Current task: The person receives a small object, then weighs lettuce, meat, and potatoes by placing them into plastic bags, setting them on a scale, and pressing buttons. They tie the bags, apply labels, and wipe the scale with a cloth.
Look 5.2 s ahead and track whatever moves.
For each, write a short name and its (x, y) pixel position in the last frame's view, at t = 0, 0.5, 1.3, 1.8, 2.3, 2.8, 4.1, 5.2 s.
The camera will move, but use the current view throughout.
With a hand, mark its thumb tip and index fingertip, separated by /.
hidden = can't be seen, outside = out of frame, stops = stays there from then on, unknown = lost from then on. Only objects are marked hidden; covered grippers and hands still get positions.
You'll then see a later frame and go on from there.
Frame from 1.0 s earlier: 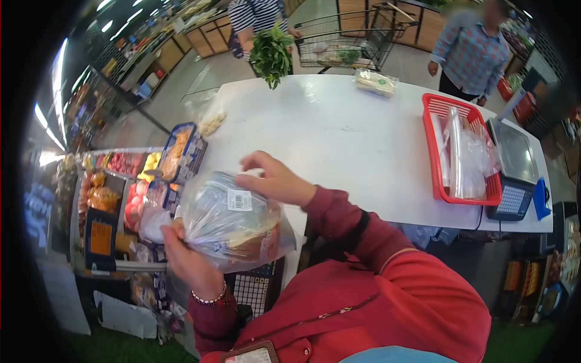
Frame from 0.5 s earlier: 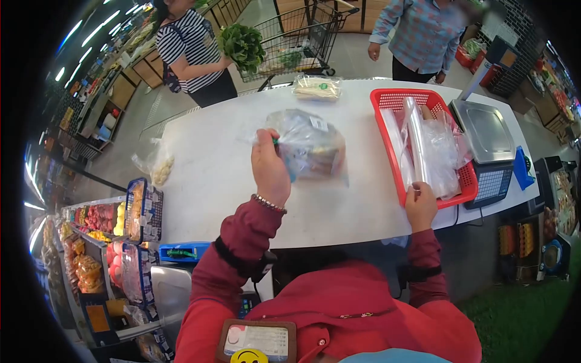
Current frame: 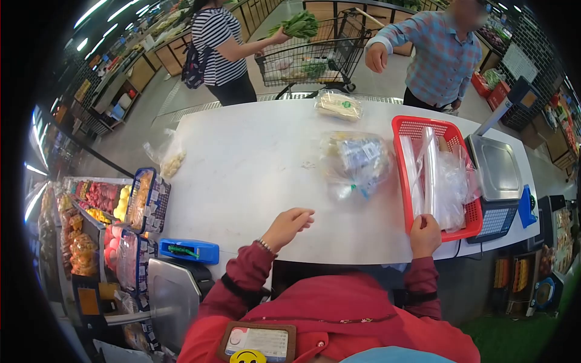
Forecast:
dark blue and black cloth: hidden hidden outside outside (170, 323) (230, 238) (268, 110) (328, 200)
left hand: (306, 214)/(311, 214) (180, 302)/(182, 298) outside outside (180, 320)/(164, 316) (228, 291)/(209, 268) (179, 277)/(173, 273) unknown
right hand: (421, 218)/(421, 219) (341, 152)/(351, 135) (254, 171)/(252, 160) (264, 179)/(263, 166) (251, 246)/(248, 240) (234, 248)/(235, 226) (250, 115)/(255, 112) unknown

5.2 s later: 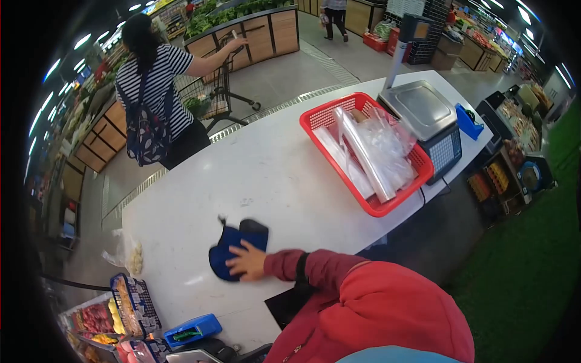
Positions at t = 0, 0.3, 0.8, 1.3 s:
dark blue and black cloth: (277, 224) (315, 243) outside outside

